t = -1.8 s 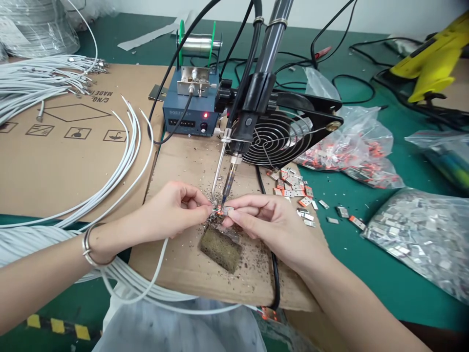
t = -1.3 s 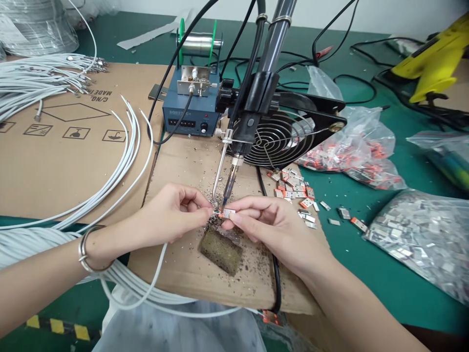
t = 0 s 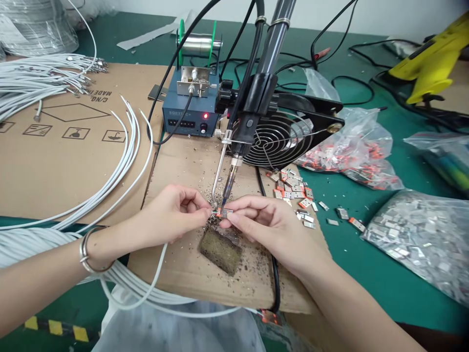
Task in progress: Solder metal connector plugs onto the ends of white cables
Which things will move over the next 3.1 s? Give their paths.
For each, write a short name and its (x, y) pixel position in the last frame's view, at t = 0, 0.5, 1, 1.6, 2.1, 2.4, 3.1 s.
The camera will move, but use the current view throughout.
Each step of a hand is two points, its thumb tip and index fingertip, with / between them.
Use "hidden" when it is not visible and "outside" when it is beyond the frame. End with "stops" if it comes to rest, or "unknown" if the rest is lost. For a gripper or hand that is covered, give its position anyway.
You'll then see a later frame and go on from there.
metal and orange connector plug: (226, 213) (224, 215) (222, 232) (226, 218) stops
left hand: (212, 215)/(208, 218) (216, 220)/(212, 222) (216, 231)/(215, 239) (214, 220)/(213, 227) (211, 217)/(210, 224) stops
right hand: (224, 216)/(223, 211) (224, 217)/(219, 214) (228, 228)/(214, 228) (224, 223)/(221, 216) (221, 221)/(222, 214) (224, 221)/(223, 215) (224, 223)/(219, 217)

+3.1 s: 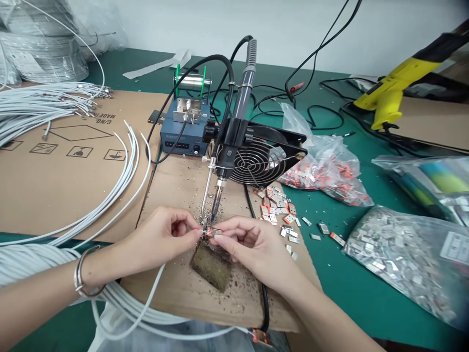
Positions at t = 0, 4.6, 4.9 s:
white cable: (133, 198) (3, 93) hidden
left hand: (204, 234)/(201, 241) (38, 237)/(96, 227) unknown

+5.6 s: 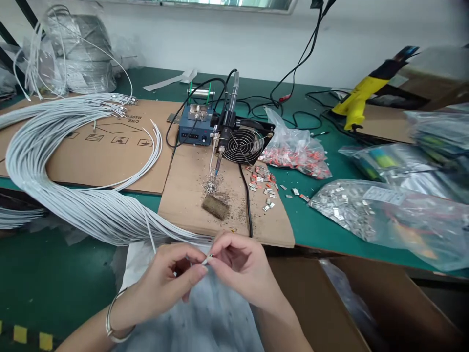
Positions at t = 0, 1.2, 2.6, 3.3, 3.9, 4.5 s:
white cable: (152, 238) (149, 243) (155, 242) (161, 240) (155, 245) (155, 241)
left hand: (205, 268)/(207, 272) (201, 261)/(204, 269) (201, 270)/(205, 275) (207, 262)/(206, 285) (211, 271)/(211, 282) (204, 268)/(202, 280)
right hand: (208, 258)/(210, 260) (207, 257)/(211, 268) (218, 260)/(214, 256) (217, 256)/(218, 268) (217, 266)/(222, 276) (217, 267)/(217, 260)

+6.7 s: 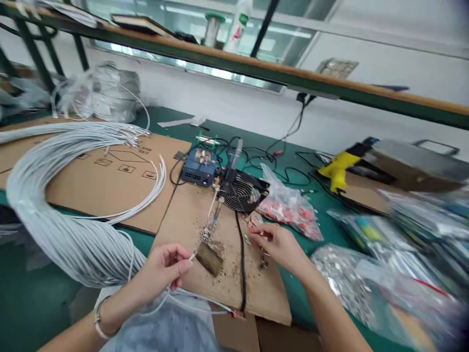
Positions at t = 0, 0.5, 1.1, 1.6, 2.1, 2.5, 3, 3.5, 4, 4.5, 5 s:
white cable: (131, 269) (168, 267) (175, 264) (176, 263) stops
metal and orange connector plug: (251, 232) (231, 240) (218, 229) stops
left hand: (197, 259)/(190, 261) (209, 235)/(204, 240) (212, 231)/(211, 236) (212, 230)/(211, 235) (213, 228)/(211, 232) (214, 229)/(212, 232) (212, 230)/(210, 236) stops
right hand: (254, 234)/(254, 236) (232, 240)/(225, 236) (218, 229)/(217, 230) (219, 228)/(218, 229) stops

